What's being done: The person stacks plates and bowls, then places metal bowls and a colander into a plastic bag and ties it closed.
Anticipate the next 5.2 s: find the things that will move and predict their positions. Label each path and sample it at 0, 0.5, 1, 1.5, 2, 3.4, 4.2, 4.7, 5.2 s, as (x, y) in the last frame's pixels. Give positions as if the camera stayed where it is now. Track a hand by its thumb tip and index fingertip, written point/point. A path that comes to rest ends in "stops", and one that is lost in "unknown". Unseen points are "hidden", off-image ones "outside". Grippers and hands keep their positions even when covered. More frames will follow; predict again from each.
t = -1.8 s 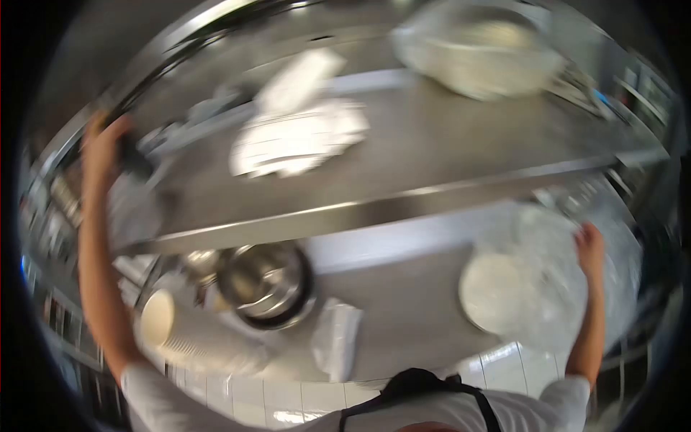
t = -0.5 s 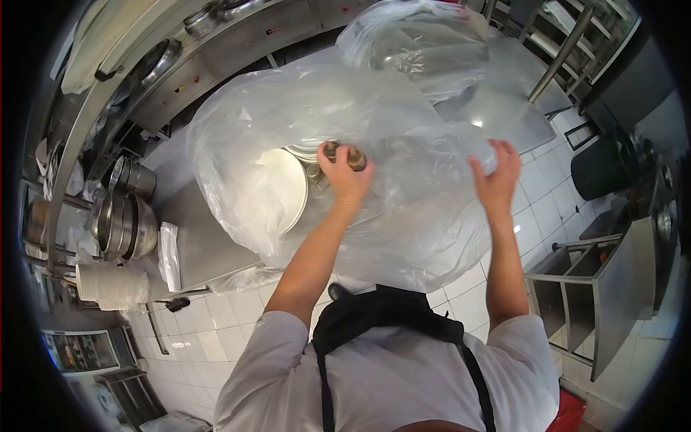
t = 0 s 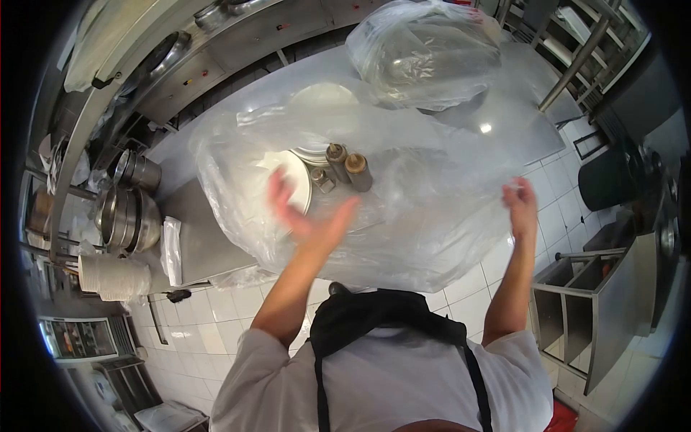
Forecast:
large clear plastic bag: (362, 189) (329, 197) (303, 186) (292, 192) (270, 193) (238, 182) (253, 187) (263, 180) (278, 183)
left hand: (353, 197)/(286, 181) (247, 147)/(238, 128) (250, 151)/(265, 117) (272, 160)/(290, 127) (264, 169)/(280, 137) (277, 165)/(295, 141) (267, 173)/(270, 167) (271, 154)/(275, 147) (276, 156)/(276, 146)
right hand: (504, 188)/(512, 180) (272, 148)/(262, 124) (316, 157)/(308, 121) (330, 181)/(330, 148) (278, 177)/(271, 151) (246, 192)/(263, 162) (294, 103)/(310, 92) (214, 258)/(204, 247) (221, 187)/(220, 178)

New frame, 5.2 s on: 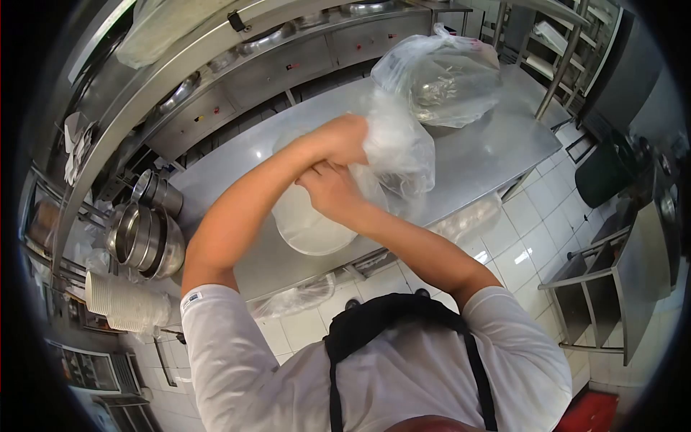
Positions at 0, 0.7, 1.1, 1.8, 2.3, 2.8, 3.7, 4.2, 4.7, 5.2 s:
large clear plastic bag: (356, 178) (345, 176) (337, 195) (343, 172) (357, 165) (360, 162) (371, 173) (359, 180) (355, 178) (368, 169)
left hand: (355, 153)/(353, 145) (351, 152)/(356, 134) (372, 158)/(381, 151) (345, 150)/(341, 129) (349, 130)/(352, 126) (299, 190)/(290, 198) (350, 159)/(330, 136) (341, 146)/(336, 138) (321, 145)/(323, 134) (351, 145)/(337, 149)
right hand: (306, 178)/(304, 170) (414, 100)/(408, 111) (303, 124)/(310, 123) (381, 133)/(389, 112) (362, 181)/(377, 198) (368, 151)/(350, 150) (344, 214)/(360, 213) (366, 115)/(368, 118) (353, 116)/(363, 108) (345, 177)/(349, 163)

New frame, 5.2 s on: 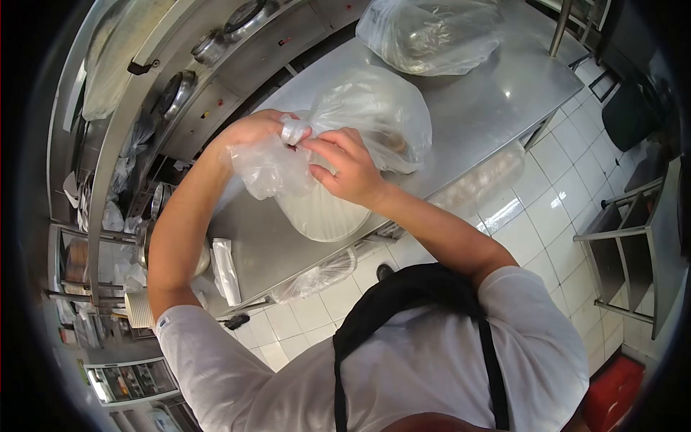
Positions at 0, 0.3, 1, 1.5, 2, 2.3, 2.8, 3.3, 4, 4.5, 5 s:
large clear plastic bag: (340, 151) (340, 154) (344, 159) (340, 155) (339, 157) (337, 155) (332, 161) (331, 161) (357, 145) (328, 147) (328, 147)
left hand: (312, 130)/(301, 136) (314, 137)/(304, 133) (311, 144)/(297, 127) (303, 129)/(313, 140) (313, 147)/(302, 136) (303, 149)/(298, 130) (296, 112)/(296, 106) (296, 116)/(290, 92) (328, 107)/(315, 116) (255, 249)/(243, 252) (327, 322)/(312, 324)
right hand: (317, 165)/(315, 150) (313, 140)/(315, 134) (316, 148)/(331, 147) (326, 145)/(333, 137) (323, 142)/(331, 149) (343, 143)/(347, 157) (293, 105)/(303, 118) (326, 112)/(328, 129) (302, 159)/(308, 171) (525, 147)/(518, 139) (464, 186)/(434, 206)

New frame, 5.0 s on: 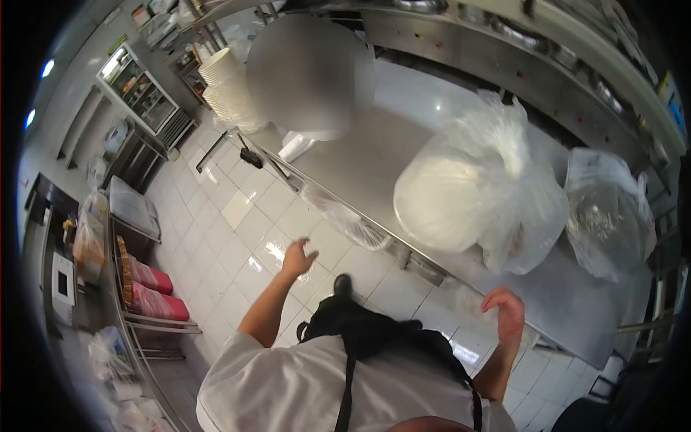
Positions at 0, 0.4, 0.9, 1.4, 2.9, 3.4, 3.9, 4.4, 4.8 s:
roll of clear plastic bags: (296, 146) (310, 131) (273, 190) (191, 226) (174, 173) (190, 131) (225, 99) (271, 82) (294, 65)
left hand: (316, 254)/(307, 241) (307, 144)/(298, 133) (254, 199)/(272, 185) (181, 229)/(198, 212) (171, 176)/(180, 173) (194, 133)/(200, 134) (232, 93)/(236, 94) (287, 91)/(288, 94) (310, 74)/(310, 78)
right hand: (523, 329)/(488, 309) (357, 294)/(352, 284) (278, 177)/(287, 176) (205, 177)/(211, 169) (193, 138)/(199, 140) (195, 109)/(199, 110) (211, 98)/(215, 100) (246, 65)/(250, 66) (271, 45)/(275, 47)

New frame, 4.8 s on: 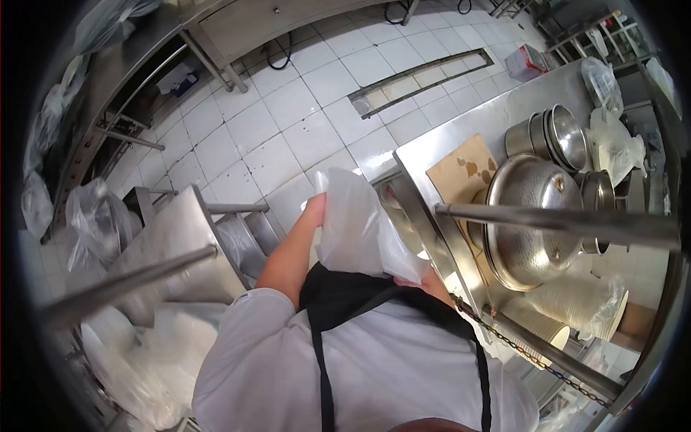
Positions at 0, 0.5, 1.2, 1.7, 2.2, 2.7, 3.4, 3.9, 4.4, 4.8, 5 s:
roll of clear plastic bags: (327, 219) (279, 103) (291, 5) outside (346, 27) (362, 32) (370, 36) (367, 39) (381, 29) outside (432, 6)
left hand: (331, 193)/(337, 196) (264, 113)/(280, 118) (280, 19)/(291, 26) (306, 3)/(311, 15) (345, 32)/(347, 34) (364, 32)/(366, 35) (373, 33)/(378, 38) (369, 41)/(371, 43) (385, 22)/(388, 37) outside/(424, 11) outside/(440, 8)
right hand: (398, 277)/(390, 262) (359, 116)/(356, 108) (394, 48)/(405, 54) (404, 52)/(421, 72) (341, 37)/(344, 37) (369, 99)/(378, 103) (375, 98)/(375, 105) (364, 98)/(366, 100) (416, 61)/(411, 66) (443, 64)/(442, 64) (439, 70)/(431, 69)

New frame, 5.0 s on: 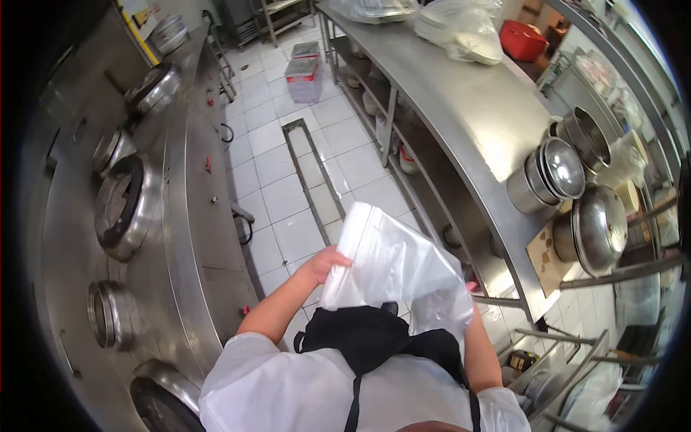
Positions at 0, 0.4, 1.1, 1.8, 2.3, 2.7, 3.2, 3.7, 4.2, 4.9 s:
roll of clear plastic bags: (347, 255) (321, 222) (330, 250) (316, 214) (325, 215) (330, 252) (329, 267) (337, 264) (329, 252) (270, 203)
long clear plastic bag: hidden hidden hidden hidden hidden (435, 334) (471, 345) (471, 357) (458, 368) outside
left hand: (347, 266)/(364, 252) (320, 232)/(341, 220) (331, 249)/(345, 249) (300, 214)/(350, 221) (317, 223)/(358, 214) (322, 248)/(354, 248) (323, 255)/(364, 257) (332, 250)/(360, 254) (336, 241)/(353, 247) (292, 193)/(285, 190)
right hand: (467, 279)/(446, 276) (475, 300)/(470, 299) (383, 311)/(423, 284) (381, 325)/(387, 310) (464, 369)/(474, 361) (532, 384)/(535, 381) (615, 403)/(616, 402) unknown

